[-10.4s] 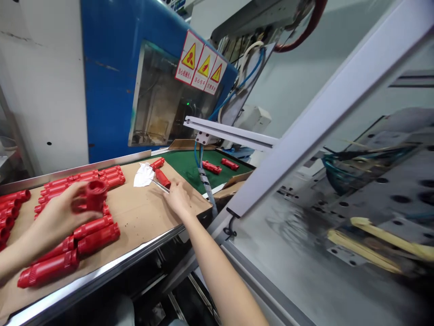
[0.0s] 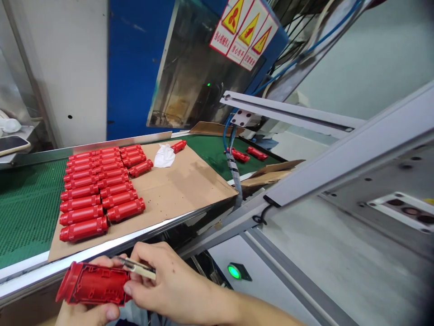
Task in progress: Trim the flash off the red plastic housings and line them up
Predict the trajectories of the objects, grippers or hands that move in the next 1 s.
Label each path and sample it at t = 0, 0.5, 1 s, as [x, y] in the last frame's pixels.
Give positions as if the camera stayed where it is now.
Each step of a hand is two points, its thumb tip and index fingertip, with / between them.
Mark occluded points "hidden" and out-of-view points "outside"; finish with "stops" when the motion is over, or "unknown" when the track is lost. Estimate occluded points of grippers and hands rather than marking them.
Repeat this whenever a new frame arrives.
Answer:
red plastic housing: [95, 284] [107, 280] [110, 282]
right hand: [129, 290]/[137, 282] [133, 300]/[147, 284] [137, 304]/[150, 286]

